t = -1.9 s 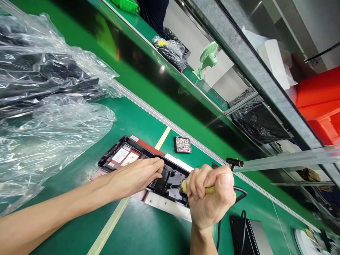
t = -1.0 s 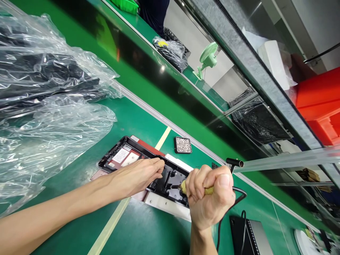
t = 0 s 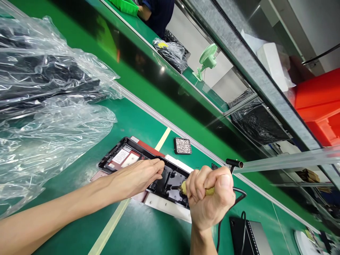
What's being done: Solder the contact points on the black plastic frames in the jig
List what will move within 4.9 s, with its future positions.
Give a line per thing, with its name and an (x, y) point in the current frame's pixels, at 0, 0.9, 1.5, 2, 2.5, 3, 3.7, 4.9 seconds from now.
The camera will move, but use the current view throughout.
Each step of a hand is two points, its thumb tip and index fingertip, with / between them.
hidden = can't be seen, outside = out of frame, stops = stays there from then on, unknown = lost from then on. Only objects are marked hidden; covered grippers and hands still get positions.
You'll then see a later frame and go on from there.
yellow-handled soldering iron: (199, 190) (200, 190) (200, 189) (199, 189) (202, 193) (219, 190) (215, 177) (210, 173)
right hand: (222, 169)/(208, 191) (224, 168)/(211, 191) (223, 169)/(211, 191) (223, 168)/(210, 190) (219, 173)/(209, 195) (249, 169)/(235, 190) (239, 159)/(226, 176) (230, 153)/(217, 173)

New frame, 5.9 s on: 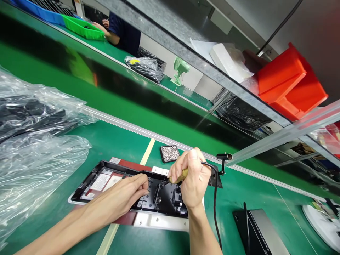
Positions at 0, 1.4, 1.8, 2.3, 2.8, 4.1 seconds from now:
yellow-handled soldering iron: (183, 174) (192, 172) (193, 172) (191, 170) stops
left hand: (147, 187)/(142, 195) (202, 148)/(194, 173) (198, 148)/(198, 172) (199, 147)/(205, 170) (198, 146)/(204, 168) (197, 146)/(193, 167)
right hand: (192, 151)/(184, 170) (185, 153)/(180, 137) (187, 152)/(175, 144) (184, 152)/(173, 149) stops

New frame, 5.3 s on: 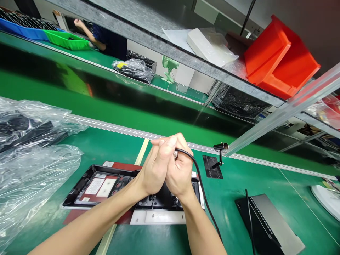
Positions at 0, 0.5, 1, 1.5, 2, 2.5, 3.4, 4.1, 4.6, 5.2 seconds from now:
left hand: (175, 136)/(180, 159) (174, 137)/(180, 159) (174, 136)/(177, 158) (173, 136)/(176, 159) (173, 137)/(175, 159) (172, 137)/(175, 160) (172, 138)/(177, 160) (170, 138)/(179, 158) (170, 139)/(173, 160) (170, 139)/(172, 160)

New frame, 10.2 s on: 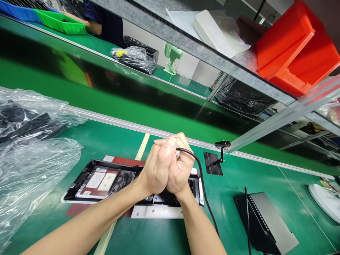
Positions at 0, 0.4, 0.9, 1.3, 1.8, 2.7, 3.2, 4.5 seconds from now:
yellow-handled soldering iron: (173, 161) (173, 161) (173, 161) (172, 161) (170, 160) (163, 167) stops
right hand: (167, 145)/(153, 147) (165, 145)/(154, 147) (165, 146)/(155, 147) (166, 146)/(155, 148) (171, 145)/(158, 142) (175, 143)/(172, 162) (176, 141)/(173, 162) (177, 141)/(174, 164)

